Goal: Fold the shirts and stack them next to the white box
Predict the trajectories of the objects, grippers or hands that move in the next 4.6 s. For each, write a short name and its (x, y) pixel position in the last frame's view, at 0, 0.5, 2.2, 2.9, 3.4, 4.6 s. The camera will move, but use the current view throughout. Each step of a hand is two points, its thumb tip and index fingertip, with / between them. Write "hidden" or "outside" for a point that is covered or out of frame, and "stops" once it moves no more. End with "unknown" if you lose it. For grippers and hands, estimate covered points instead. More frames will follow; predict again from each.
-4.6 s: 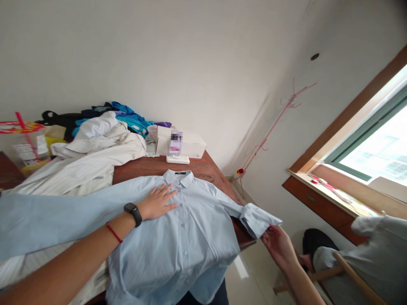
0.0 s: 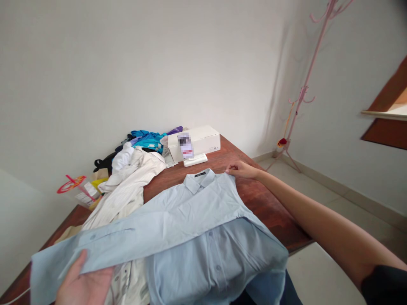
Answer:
left hand: (98, 248)/(96, 231) (166, 240)/(164, 217) (268, 233)/(263, 206) (278, 246)/(270, 212) unknown
right hand: (225, 172)/(226, 176) (229, 174)/(230, 177) (231, 167)/(229, 164) (226, 177)/(224, 180) (231, 168)/(231, 168) (228, 179)/(224, 182)

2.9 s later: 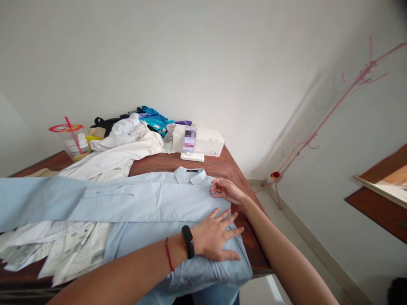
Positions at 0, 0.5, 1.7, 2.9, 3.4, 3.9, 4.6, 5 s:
right hand: (216, 181)/(213, 183) (224, 174)/(224, 175) (218, 184)/(212, 185) (219, 180)/(216, 180) (220, 178)/(219, 179) stops

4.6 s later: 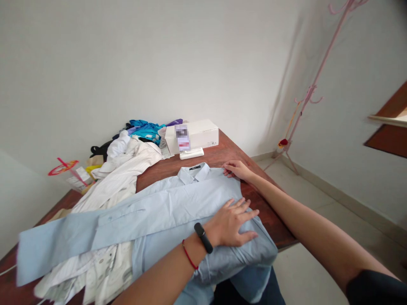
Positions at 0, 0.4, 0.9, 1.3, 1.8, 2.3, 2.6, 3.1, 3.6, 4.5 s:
light blue button-up shirt: (192, 216) (191, 215) (191, 216) (192, 217) (200, 224) (199, 225) (198, 227) (200, 225) (197, 231) (197, 235)
left hand: (259, 238)/(259, 211) (260, 238)/(259, 213) (260, 237)/(259, 214) (257, 228)/(255, 205) (210, 207)/(205, 193) (159, 221)/(149, 206) (153, 225)/(152, 212) (120, 259)/(110, 237) (128, 239)/(115, 219) (211, 301)/(209, 248)

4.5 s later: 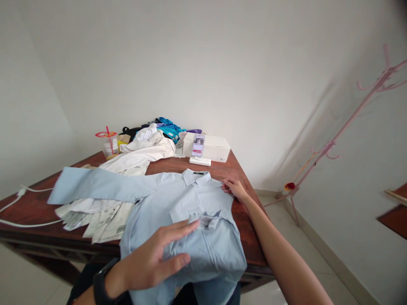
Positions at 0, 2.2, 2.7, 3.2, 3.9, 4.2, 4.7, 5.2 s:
left hand: (184, 259)/(195, 225) (60, 186)/(56, 184) (104, 141)/(95, 125) (225, 216)/(226, 199) (231, 220)/(227, 215) (219, 232)/(221, 222) (199, 219)/(193, 203) (220, 192)/(207, 172)
right hand: (223, 181)/(223, 183) (223, 182)/(223, 183) (223, 181)/(223, 183) (223, 177)/(221, 180) (218, 181)/(214, 182) (212, 192)/(211, 188) (216, 186)/(217, 189) (223, 184)/(222, 181)

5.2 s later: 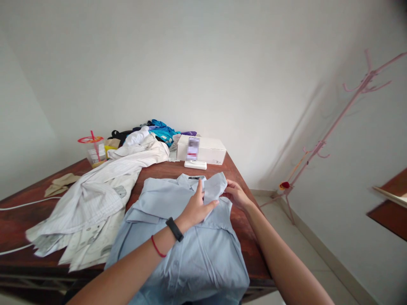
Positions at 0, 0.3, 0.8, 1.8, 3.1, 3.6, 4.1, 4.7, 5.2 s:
left hand: (217, 201)/(203, 178) (213, 193)/(223, 181) (220, 208)/(224, 205) (217, 233)/(216, 214) unknown
right hand: (220, 190)/(219, 187) (221, 181)/(219, 184) (229, 179)/(220, 191) (237, 176)/(231, 177) (223, 191)/(218, 194) (217, 200)/(224, 205) (218, 202)/(228, 203) stops

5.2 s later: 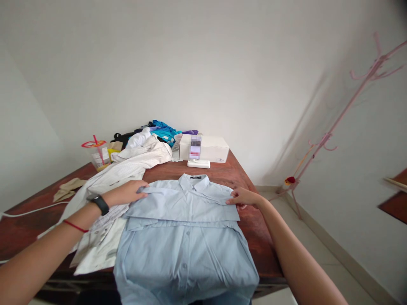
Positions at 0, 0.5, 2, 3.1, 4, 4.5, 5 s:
light blue button-up shirt: (187, 230) (187, 229) (191, 229) (196, 229) (196, 231) (197, 232) (196, 221)
left hand: (150, 193)/(150, 190) (146, 180)/(140, 186) (140, 211)/(142, 210) (164, 223)/(173, 199) (168, 197)/(162, 180) (169, 185)/(160, 177) (167, 172)/(161, 173)
right hand: (225, 203)/(236, 201) (225, 203)/(236, 202) (228, 200)/(236, 201) (236, 203)/(245, 205) (239, 205)/(247, 206) (239, 204)/(236, 194) (233, 188)/(234, 182)

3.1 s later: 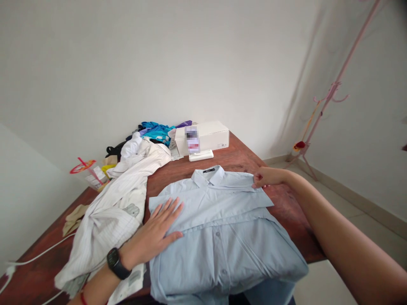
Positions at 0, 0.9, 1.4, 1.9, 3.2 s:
light blue button-up shirt: (216, 229) (217, 230) (217, 230) (213, 218) (200, 223)
left hand: (180, 233)/(183, 205) (177, 203)/(166, 185) (175, 189)/(163, 183) (169, 175)/(164, 178) (194, 204)/(195, 193)
right hand: (252, 189)/(261, 188) (255, 190)/(263, 189) (254, 189)/(248, 178) (244, 173)/(243, 166) (209, 181)/(206, 181)

